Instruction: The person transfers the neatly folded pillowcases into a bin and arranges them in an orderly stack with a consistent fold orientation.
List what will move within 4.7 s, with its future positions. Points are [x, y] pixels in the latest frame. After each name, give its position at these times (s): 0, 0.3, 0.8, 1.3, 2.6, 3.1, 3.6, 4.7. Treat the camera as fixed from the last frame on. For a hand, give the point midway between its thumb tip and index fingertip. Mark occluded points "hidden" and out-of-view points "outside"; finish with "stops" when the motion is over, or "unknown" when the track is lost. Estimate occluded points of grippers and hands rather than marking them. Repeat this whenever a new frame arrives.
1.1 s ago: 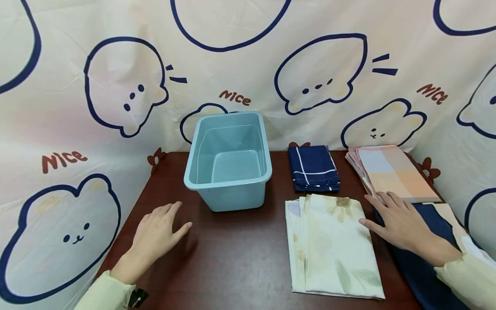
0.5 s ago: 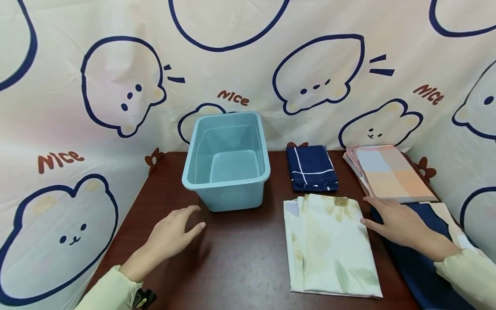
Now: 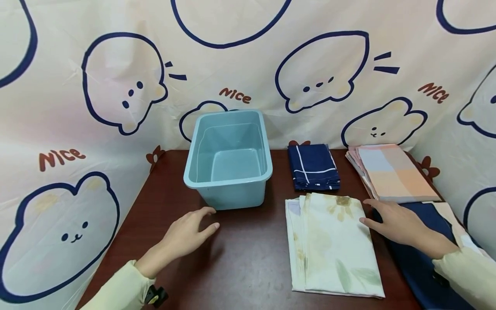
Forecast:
left hand: [212, 218] [224, 220] [240, 226] [251, 226] [274, 230] [281, 228] [286, 226] [303, 235]
right hand: [356, 212] [354, 213] [355, 213] [356, 213] [356, 212] [356, 220] [351, 225] [349, 232]

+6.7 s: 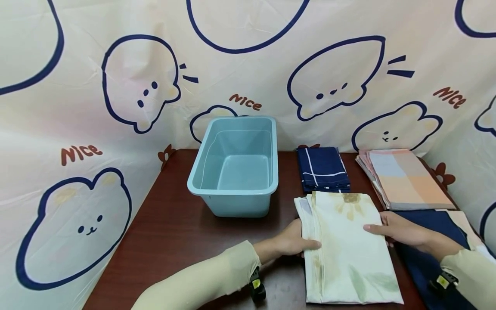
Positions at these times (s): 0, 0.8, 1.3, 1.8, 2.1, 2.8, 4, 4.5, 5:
cream floral folded pillowcase: [346, 245] [342, 235] [341, 230] [341, 227] [341, 222] [331, 213] [307, 196] [297, 189] [289, 184]
left hand: [315, 241] [310, 231] [309, 226] [309, 221] [309, 217] [297, 209] [272, 185] [260, 176] [252, 170]
right hand: [367, 230] [365, 220] [366, 216] [365, 211] [361, 208] [358, 197] [330, 182] [318, 175] [313, 170]

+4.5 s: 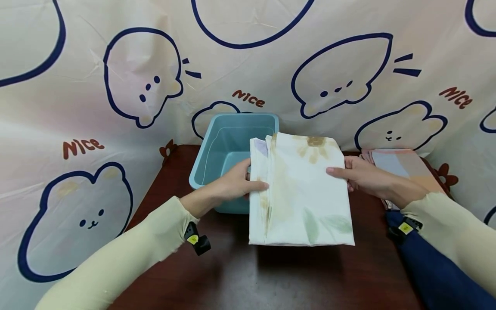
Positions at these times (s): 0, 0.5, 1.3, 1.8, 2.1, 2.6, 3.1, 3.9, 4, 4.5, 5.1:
cream floral folded pillowcase: [299, 188] [291, 182] [278, 173] [272, 168] [268, 165] [260, 158] [255, 152] [244, 139] [243, 139] [239, 131] [238, 141]
left hand: [263, 174] [255, 167] [245, 159] [239, 153] [236, 150] [229, 144] [224, 138] [215, 122] [214, 120] [211, 112] [212, 121]
right hand: [321, 174] [316, 169] [301, 159] [294, 154] [292, 152] [286, 146] [279, 139] [271, 130] [270, 129] [266, 122] [262, 133]

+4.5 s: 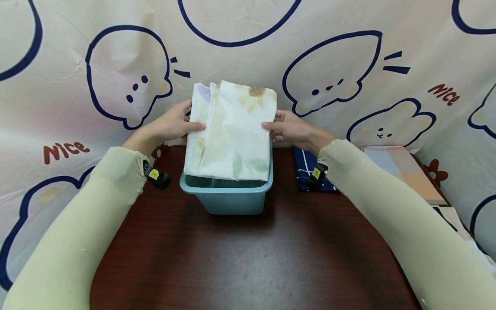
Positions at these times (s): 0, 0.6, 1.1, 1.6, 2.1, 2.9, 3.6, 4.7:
cream floral folded pillowcase: [230, 131] [228, 141] [229, 148] [231, 151] [231, 153] [230, 154] [229, 156] [239, 167]
left hand: [201, 112] [202, 121] [205, 130] [205, 136] [204, 139] [204, 143] stops
right hand: [257, 121] [253, 132] [253, 138] [254, 140] [253, 141] [253, 145] [253, 143] [253, 137]

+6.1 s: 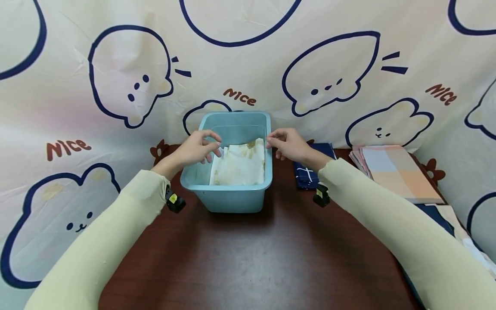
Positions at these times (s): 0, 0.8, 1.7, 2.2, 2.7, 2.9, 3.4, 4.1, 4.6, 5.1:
left hand: [216, 143] [229, 153] [238, 163] [248, 172] [258, 181] [261, 185] [270, 196] [284, 215] [295, 222] [298, 216]
right hand: [261, 140] [271, 151] [294, 161] [304, 170] [313, 175] [316, 177] [321, 180] [328, 179] [330, 181] [333, 179]

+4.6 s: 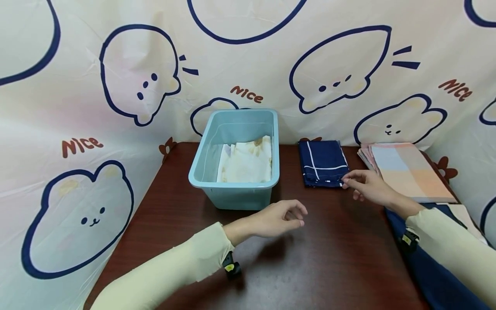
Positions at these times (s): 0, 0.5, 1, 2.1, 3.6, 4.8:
navy white-striped folded pillowcase: [324, 164] [324, 164] [324, 164] [324, 164] [324, 172] [323, 192]
left hand: [301, 220] [304, 214] [302, 208] [303, 193] [299, 180] [301, 187]
right hand: [338, 179] [340, 177] [342, 175] [344, 168] [337, 175] [335, 188]

